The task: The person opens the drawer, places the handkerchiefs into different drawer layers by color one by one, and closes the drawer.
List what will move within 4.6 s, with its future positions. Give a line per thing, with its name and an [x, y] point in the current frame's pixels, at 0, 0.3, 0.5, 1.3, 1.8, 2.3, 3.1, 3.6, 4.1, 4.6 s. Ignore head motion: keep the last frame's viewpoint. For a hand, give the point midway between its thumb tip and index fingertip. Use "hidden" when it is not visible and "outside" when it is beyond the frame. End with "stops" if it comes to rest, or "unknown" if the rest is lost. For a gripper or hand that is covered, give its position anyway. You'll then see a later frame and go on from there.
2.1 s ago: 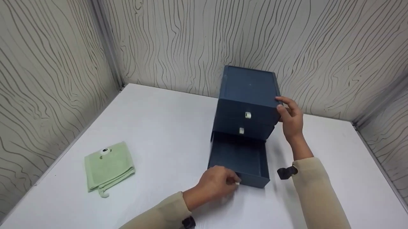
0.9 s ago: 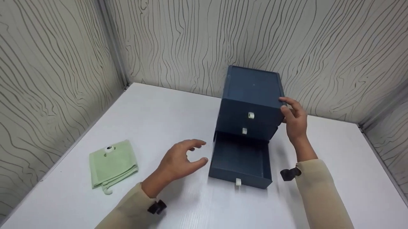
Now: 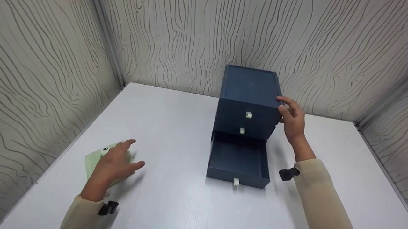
folded green handkerchief: [104, 160] [104, 160] [104, 160] [105, 161] [105, 161] [107, 160] [164, 147] [202, 136] [236, 139] [244, 152]
left hand: [145, 157] [141, 164] [141, 168] [140, 170] [137, 170] [137, 170] [168, 149] [197, 141] [230, 142] [240, 157]

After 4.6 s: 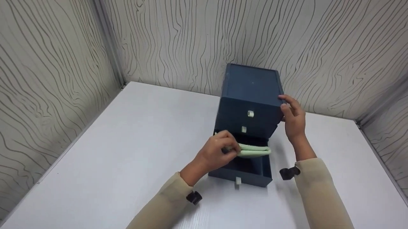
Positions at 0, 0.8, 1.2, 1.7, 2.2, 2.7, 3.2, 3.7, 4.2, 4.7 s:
folded green handkerchief: [247, 151] [243, 159] [242, 153] [237, 152] [236, 149] stops
left hand: [242, 156] [239, 160] [241, 157] [237, 158] [236, 159] [240, 177] [246, 189] [248, 189] [244, 188] [246, 183]

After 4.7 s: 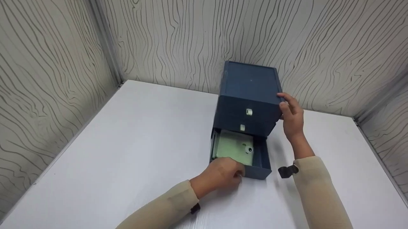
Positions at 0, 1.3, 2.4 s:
dark blue drawer with white pull tab: [240, 156] [239, 146] [240, 139]
left hand: [245, 181] [245, 162] [245, 152]

